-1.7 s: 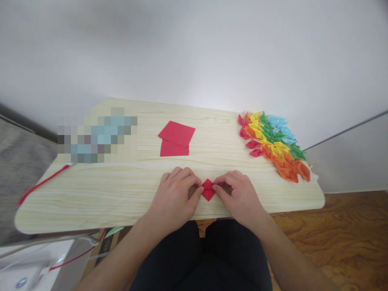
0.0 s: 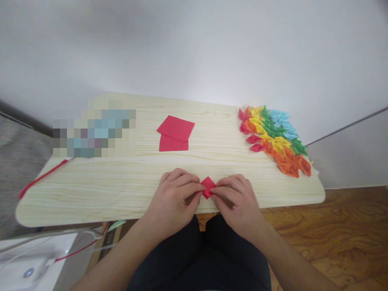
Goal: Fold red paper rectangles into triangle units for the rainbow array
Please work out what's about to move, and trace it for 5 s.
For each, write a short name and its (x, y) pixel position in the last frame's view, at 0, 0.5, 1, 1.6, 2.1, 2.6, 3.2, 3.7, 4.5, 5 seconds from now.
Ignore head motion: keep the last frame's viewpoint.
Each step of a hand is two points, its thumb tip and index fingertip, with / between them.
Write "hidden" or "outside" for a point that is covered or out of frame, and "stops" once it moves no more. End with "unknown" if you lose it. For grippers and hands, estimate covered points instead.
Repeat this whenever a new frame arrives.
left hand: (200, 191)/(207, 191) (200, 189)/(206, 190) (199, 187)/(202, 188) (198, 184)/(200, 187) (204, 183)/(199, 189) (204, 185)/(199, 189) (202, 186)/(205, 186) (202, 186)/(208, 181) (202, 186)/(207, 182) (205, 182)/(206, 183)
right hand: (215, 196)/(210, 192) (213, 196)/(208, 190) (214, 191)/(213, 186) (217, 185)/(216, 187) (213, 184)/(216, 187) (213, 181)/(216, 184) (218, 183)/(216, 183) (218, 184)/(213, 183) (212, 184)/(216, 185) (216, 194)/(220, 177)

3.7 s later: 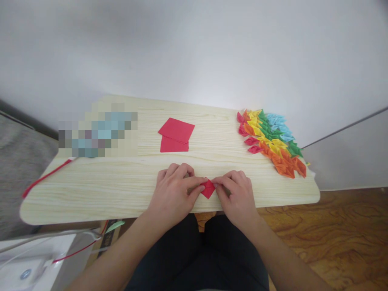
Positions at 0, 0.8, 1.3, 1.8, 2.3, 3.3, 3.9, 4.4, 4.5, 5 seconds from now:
left hand: (202, 186)/(207, 181) (202, 186)/(207, 182) (204, 182)/(205, 183) (205, 192)/(210, 187) (195, 194)/(197, 195) (195, 189)/(192, 193) (200, 190)/(202, 186) (199, 191)/(204, 188) stops
right hand: (217, 184)/(212, 183) (211, 184)/(215, 185) (215, 193)/(219, 177) (213, 191)/(210, 193) (212, 196)/(208, 195) (211, 189)/(212, 191) (210, 188)/(212, 190) (212, 190)/(212, 188) (212, 189)/(211, 190) (215, 189)/(211, 185)

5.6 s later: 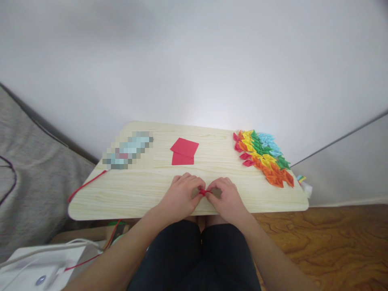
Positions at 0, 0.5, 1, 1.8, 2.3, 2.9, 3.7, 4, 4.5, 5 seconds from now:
small folded red paper unit: (204, 192) (209, 134) (212, 92) (217, 87) (219, 86) (216, 94) (216, 102) (215, 90) (214, 100) (216, 107)
left hand: (201, 193)/(204, 192) (209, 129)/(208, 135) (211, 83)/(208, 97) (215, 80)/(220, 87) (218, 89)/(217, 84) (215, 94)/(215, 96) (214, 95)/(215, 102) (209, 83)/(210, 85) (209, 90)/(212, 90) (215, 93)/(218, 91)
right hand: (208, 193)/(207, 193) (213, 132)/(213, 132) (217, 94)/(218, 83) (221, 91)/(222, 88) (224, 87)/(223, 86) (219, 93)/(217, 95) (220, 97)/(219, 99) (225, 89)/(225, 89) (222, 105)/(220, 100) (218, 106)/(216, 105)

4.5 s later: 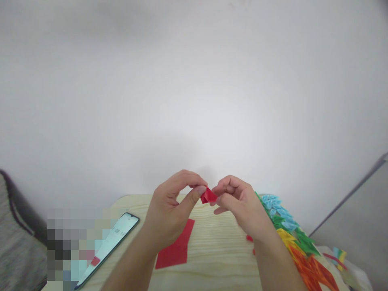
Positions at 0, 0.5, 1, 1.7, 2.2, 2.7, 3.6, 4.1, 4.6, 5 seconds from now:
small folded red paper unit: (209, 196) (211, 204) (216, 188) (217, 181) (218, 182) (214, 181) (214, 187) (213, 189) (214, 191) (212, 192)
left hand: (203, 190)/(206, 190) (209, 192)/(212, 186) (211, 187)/(215, 183) (213, 192)/(219, 183) (211, 186)/(213, 181) (207, 186)/(208, 179) (207, 188)/(208, 184) (209, 190)/(211, 193) stops
right hand: (218, 197)/(215, 192) (214, 200)/(211, 199) (217, 184)/(216, 187) (216, 182)/(216, 191) (217, 182)/(216, 186) (217, 185)/(213, 177) (217, 188)/(214, 183) (218, 190)/(214, 189) stops

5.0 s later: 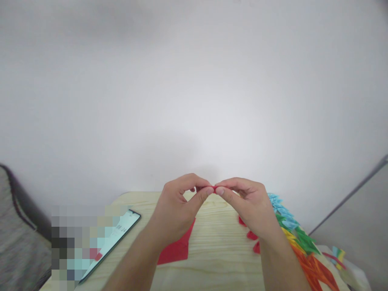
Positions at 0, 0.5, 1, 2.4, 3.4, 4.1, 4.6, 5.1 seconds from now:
small folded red paper unit: (215, 189) (215, 189) (216, 188) (209, 188) (210, 188) (210, 197) (213, 258) (212, 267)
left hand: (213, 188)/(213, 193) (211, 187)/(211, 194) (211, 186)/(210, 191) (203, 185)/(206, 187) (201, 189)/(208, 188) (203, 194)/(207, 197) (210, 199)/(212, 204) (187, 225)/(190, 227)
right hand: (219, 189)/(216, 189) (221, 188)/(219, 190) (223, 186)/(221, 191) (215, 190)/(209, 189) (214, 193)/(209, 191) (214, 198)/(209, 199) (220, 258)/(215, 259) (218, 268)/(214, 269)

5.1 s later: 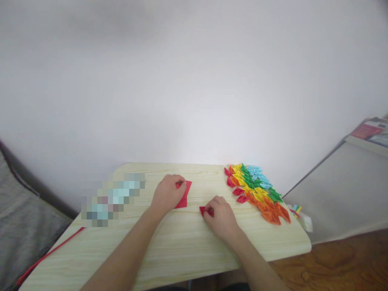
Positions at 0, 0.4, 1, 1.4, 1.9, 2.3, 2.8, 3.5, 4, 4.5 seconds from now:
small folded red paper unit: (204, 211) (204, 201) (201, 192) (202, 192) (201, 193) (206, 192) (228, 166) (224, 165) (223, 166) hidden
left hand: (185, 184)/(186, 186) (181, 187)/(183, 187) (187, 191)/(183, 188) stops
right hand: (208, 212)/(206, 212) (207, 202)/(205, 203) (203, 194)/(202, 194) (204, 193)/(202, 194) (204, 194)/(202, 194) (209, 192)/(207, 193) (229, 166)/(230, 163) (225, 165)/(226, 162) (227, 171)/(229, 168) unknown

